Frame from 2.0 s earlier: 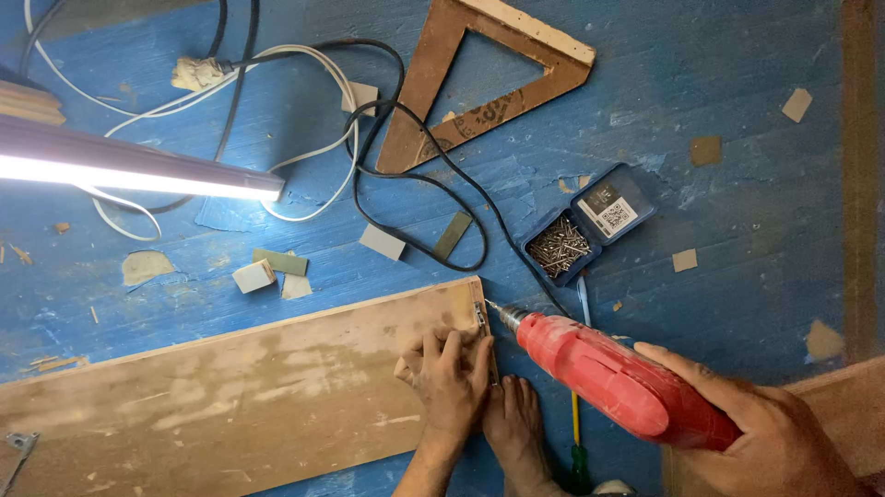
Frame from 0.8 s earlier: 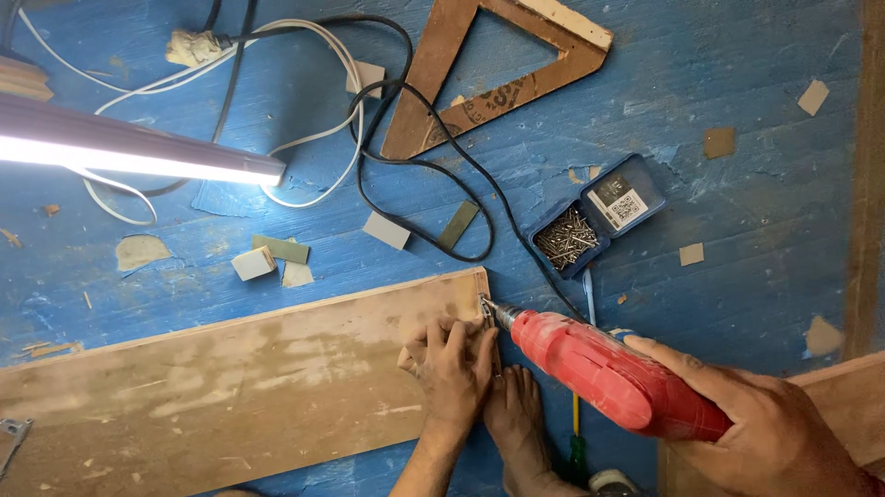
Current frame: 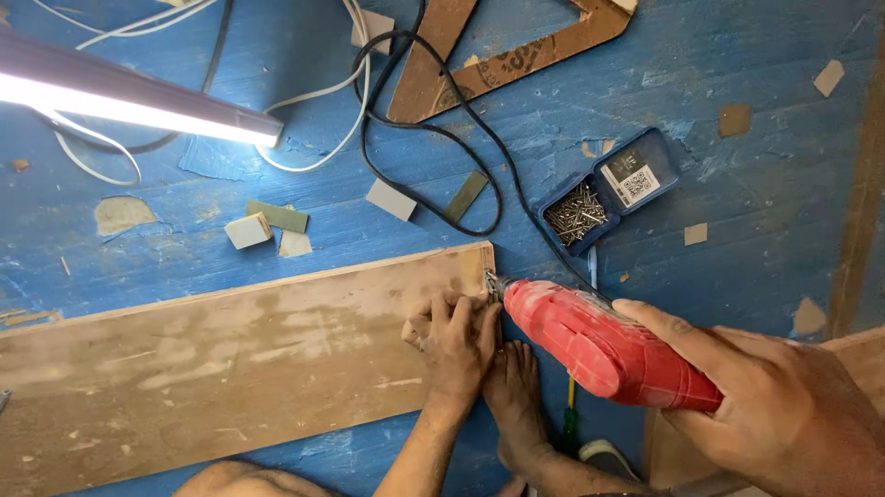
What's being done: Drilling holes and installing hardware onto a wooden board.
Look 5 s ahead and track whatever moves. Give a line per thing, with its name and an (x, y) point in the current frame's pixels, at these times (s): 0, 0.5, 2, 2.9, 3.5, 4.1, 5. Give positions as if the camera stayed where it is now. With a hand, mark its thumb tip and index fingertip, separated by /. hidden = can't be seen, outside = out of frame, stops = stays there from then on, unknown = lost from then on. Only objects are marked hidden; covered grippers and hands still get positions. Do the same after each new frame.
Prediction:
red electric drill: (597, 345) (603, 365) (589, 344) (586, 342) (578, 335) (575, 320) (585, 328)
left hand: (496, 310)/(480, 299) (499, 319)/(484, 309) (494, 313)/(477, 302) (495, 309)/(482, 298) (490, 306)/(481, 292) (491, 300)/(483, 288) (491, 292)/(476, 281)
right hand: (655, 405)/(630, 303) (684, 430)/(638, 307) (653, 400)/(635, 303) (665, 387)/(627, 293) (635, 390)/(619, 292) (653, 358)/(606, 272) (659, 373)/(616, 295)

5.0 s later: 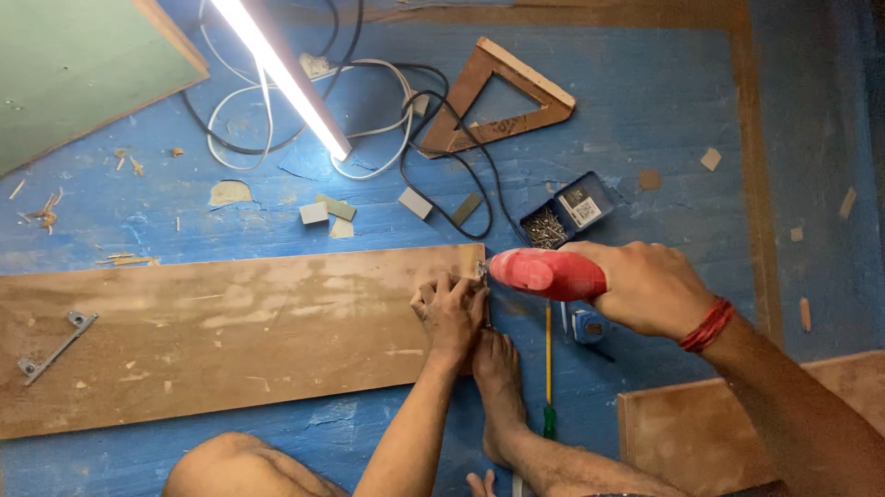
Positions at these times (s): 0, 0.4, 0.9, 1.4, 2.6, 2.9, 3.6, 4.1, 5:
red electric drill: (545, 273) (618, 298) (615, 319) (608, 324) (615, 330) (605, 369) (574, 417) (571, 418) (571, 400)
small metal screw: hidden hidden hidden hidden hidden hidden (476, 354) (478, 356) (487, 332)
left hand: (485, 291)/(474, 283) (467, 281)/(468, 266) (553, 225)/(547, 226) (553, 234)/(547, 236) (461, 343)/(463, 337) (472, 356)/(477, 354) (466, 346)/(478, 353) (468, 347)/(481, 349) (466, 355)/(488, 358)
right hand: (594, 297)/(563, 252) (637, 333)/(645, 284) (639, 346)/(639, 303) (642, 353)/(634, 310) (659, 368)/(643, 308) (638, 416)/(637, 340) (606, 470)/(603, 388) (608, 462)/(600, 382) (602, 451)/(597, 370)

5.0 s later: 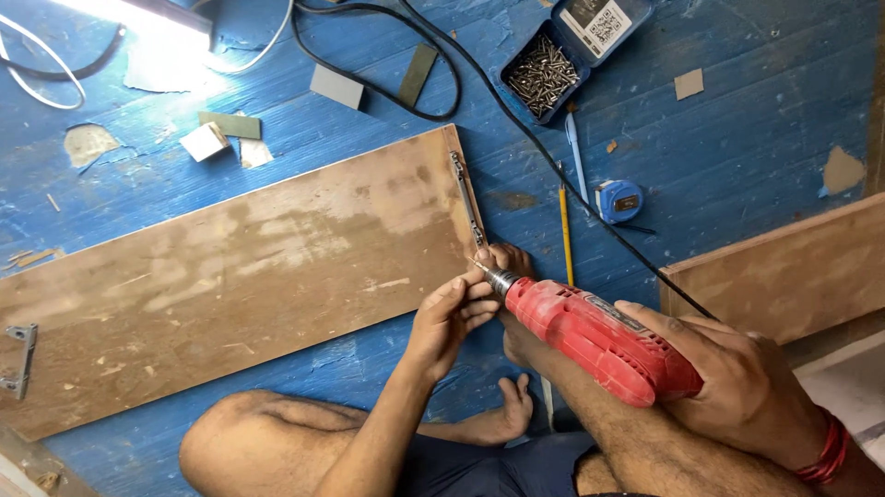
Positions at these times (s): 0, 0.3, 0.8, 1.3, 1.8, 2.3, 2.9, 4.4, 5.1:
red electric drill: (595, 338) (613, 330) (620, 317) (613, 323) (597, 308) (591, 302) (581, 291) (563, 291) (555, 288)
grey metal bracket: (467, 197) (467, 197) (473, 185) stops
small metal screw: (477, 264) (496, 247) (507, 232) (499, 234) (492, 228) (490, 226) hidden hidden hidden
left hand: (455, 279)/(481, 271) (455, 252)/(457, 239) (460, 218)/(483, 205) (468, 216)/(485, 208) (470, 219)/(485, 212) (471, 219)/(485, 212) (474, 218)/(487, 211) (480, 216)/(490, 209) (479, 211)/(487, 210)
right hand: (635, 396)/(627, 298) (649, 391)/(644, 286) (657, 371)/(655, 275) (654, 379)/(649, 282) (633, 364)/(632, 269) (633, 358)/(626, 264) (619, 350)/(615, 251) (620, 334)/(605, 261) (617, 336)/(593, 251)

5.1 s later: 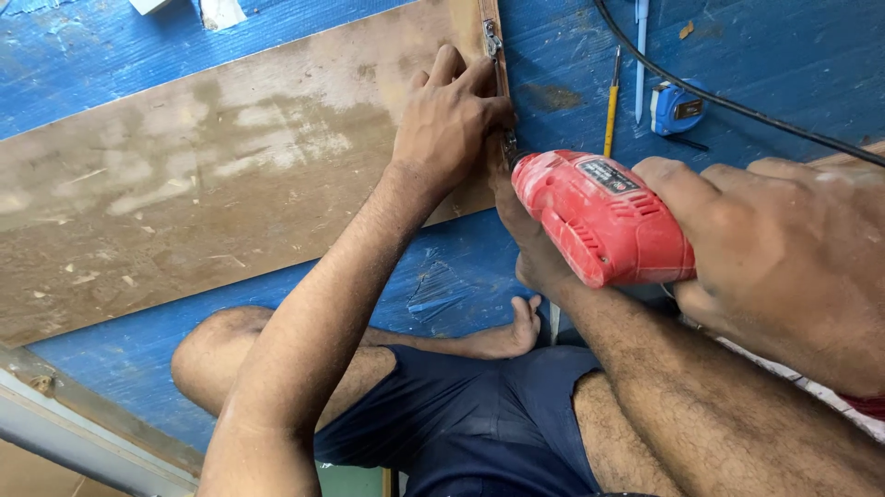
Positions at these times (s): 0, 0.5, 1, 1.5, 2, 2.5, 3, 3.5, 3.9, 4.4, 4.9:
red electric drill: (600, 218) (600, 209) (722, 205) (696, 146) (695, 146) (683, 170) (675, 93) (693, 86) (694, 185) (736, 202) (805, 189)
long wooden board: (221, 173) (221, 173) (221, 173) (221, 173) (221, 173) (221, 173) (221, 173) (375, 178) (207, 266) (256, 244) (310, 230)
grey metal bracket: (501, 86) (502, 86) (492, 89) (489, 85) outside stops
left hand: (497, 123)/(507, 121) (493, 129)/(504, 123) (477, 134)/(508, 112) (466, 128)/(505, 103) (513, 162)/(507, 144) (509, 176)/(504, 161) (442, 189)/(453, 163) (112, 298)/(61, 314) outside outside (51, 330)/(12, 316)
right hand: (680, 275)/(654, 167) (671, 257)/(646, 158) (803, 258)/(784, 143) (764, 203)/(756, 100) (767, 204)/(761, 96) (768, 217)/(744, 121) (529, 174)/(542, 178) (536, 154)/(547, 147) (747, 217)/(747, 137) (763, 250)/(791, 156) (806, 243)/(874, 143)

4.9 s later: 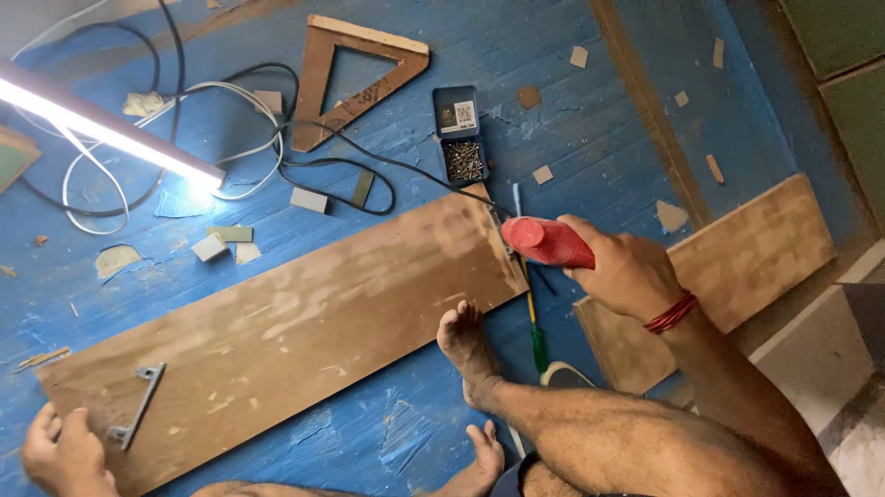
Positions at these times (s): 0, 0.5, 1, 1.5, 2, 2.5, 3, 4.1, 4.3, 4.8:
red electric drill: (548, 243) (490, 234) (468, 236) (479, 246) (509, 253) (514, 250) (507, 255) (456, 254) (451, 261) (494, 248)
long wooden board: (297, 338) (373, 297) (402, 284) (465, 249) stops
left hand: (85, 419)/(65, 406) (183, 376)/(167, 356) (257, 349)/(229, 328) (301, 302)/(257, 270) (488, 176)/(494, 159) (439, 178)/(429, 179) (413, 173)/(414, 180) (361, 327)/(355, 327) (355, 330)/(352, 325) (325, 315)/(345, 309)
right hand: (567, 274)/(562, 216) (515, 266)/(508, 201) (505, 257)/(470, 210) (509, 265)/(489, 222) (531, 267)/(506, 223) (543, 268)/(517, 218) (550, 277)/(518, 221) (485, 257)/(469, 235) (483, 266)/(468, 240) (530, 279)/(507, 228)

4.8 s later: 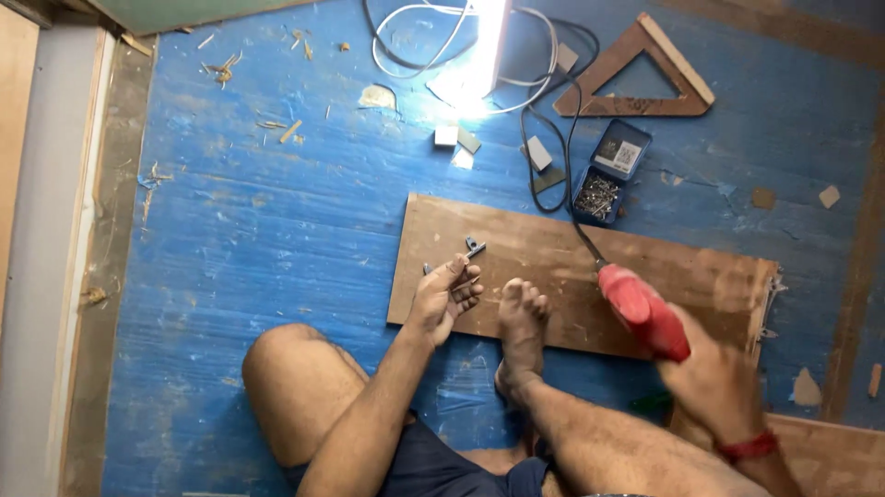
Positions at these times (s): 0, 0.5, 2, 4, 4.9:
red electric drill: (642, 312) (569, 326) (564, 289) (522, 295) (589, 300)
grey metal bracket: (467, 254) (467, 254) (460, 255) (391, 244) (469, 284)
small metal screw: hidden (472, 271) (486, 230) (440, 272) (496, 263)
left hand: (457, 258)/(470, 266) (441, 257)/(459, 264) (456, 267)/(454, 247) (388, 259)/(384, 247) (461, 274)/(469, 268)
right hand: (659, 359)/(666, 304) (595, 370)/(594, 309) (579, 314)/(565, 313) (556, 291)/(565, 272) (481, 323)/(474, 320)

